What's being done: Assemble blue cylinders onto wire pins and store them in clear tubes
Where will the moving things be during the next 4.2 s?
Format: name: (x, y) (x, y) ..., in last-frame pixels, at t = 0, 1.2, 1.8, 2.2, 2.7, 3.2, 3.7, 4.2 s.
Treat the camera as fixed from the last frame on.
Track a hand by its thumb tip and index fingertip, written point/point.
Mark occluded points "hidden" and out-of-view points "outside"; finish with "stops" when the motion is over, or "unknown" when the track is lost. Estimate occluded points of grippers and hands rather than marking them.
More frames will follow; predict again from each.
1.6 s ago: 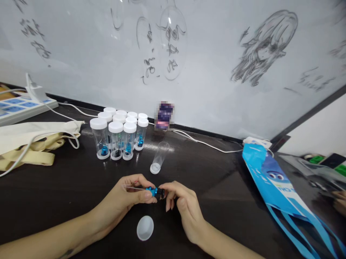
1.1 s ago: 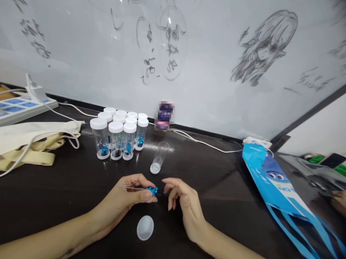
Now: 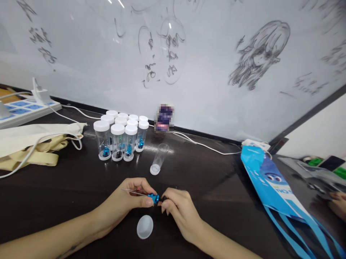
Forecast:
right hand: (160, 200)/(162, 210) (159, 202)/(162, 209) (163, 194)/(167, 205) (177, 192)/(161, 194) (181, 192)/(160, 192) (181, 192)/(160, 191) (161, 197)/(161, 207) (162, 199)/(159, 197)

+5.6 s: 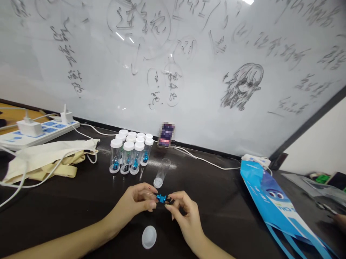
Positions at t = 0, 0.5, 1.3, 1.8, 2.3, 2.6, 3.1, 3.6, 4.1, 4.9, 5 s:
blue cylinder with wire pin and black end: (162, 199) (162, 198) (159, 207) (159, 210) (159, 204) (158, 206) (159, 209) (159, 209) (159, 208) stops
left hand: (157, 201)/(157, 192) (150, 185)/(158, 193) (158, 203)/(156, 207) (158, 207)/(157, 208) (157, 201)/(157, 202) (157, 205)/(158, 204) (157, 205)/(157, 207) (157, 207)/(157, 208) (157, 206)/(157, 207) stops
right hand: (167, 204)/(169, 201) (166, 208)/(169, 206) (161, 216)/(161, 210) (161, 214)/(162, 216) (163, 209)/(163, 206) (163, 210)/(163, 212) (164, 214)/(161, 214) (161, 216)/(162, 216) (161, 216)/(162, 214) (163, 211)/(164, 218) (162, 212)/(163, 213)

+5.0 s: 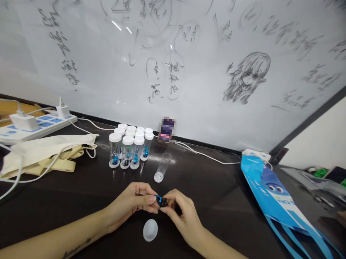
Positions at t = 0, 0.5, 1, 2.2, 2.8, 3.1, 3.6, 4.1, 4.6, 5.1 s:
right hand: (163, 206)/(164, 207) (162, 206)/(164, 210) (162, 207)/(164, 202) (165, 202)/(166, 213) (166, 202)/(164, 205) (166, 201)/(165, 211) (163, 207)/(163, 206) (167, 202)/(167, 214) (164, 207)/(164, 207) (163, 206)/(165, 211)

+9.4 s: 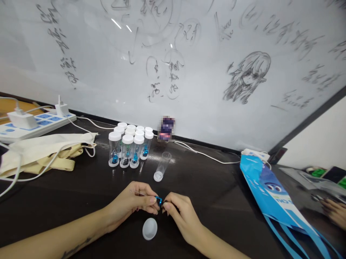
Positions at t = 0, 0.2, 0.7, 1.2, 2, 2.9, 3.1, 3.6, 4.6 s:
right hand: (164, 203)/(164, 212) (162, 207)/(163, 204) (162, 206)/(163, 206) (161, 208)/(164, 207) (162, 206)/(166, 213) (163, 206)/(167, 214) (165, 202)/(166, 214) (161, 207)/(166, 207) (163, 204)/(164, 212)

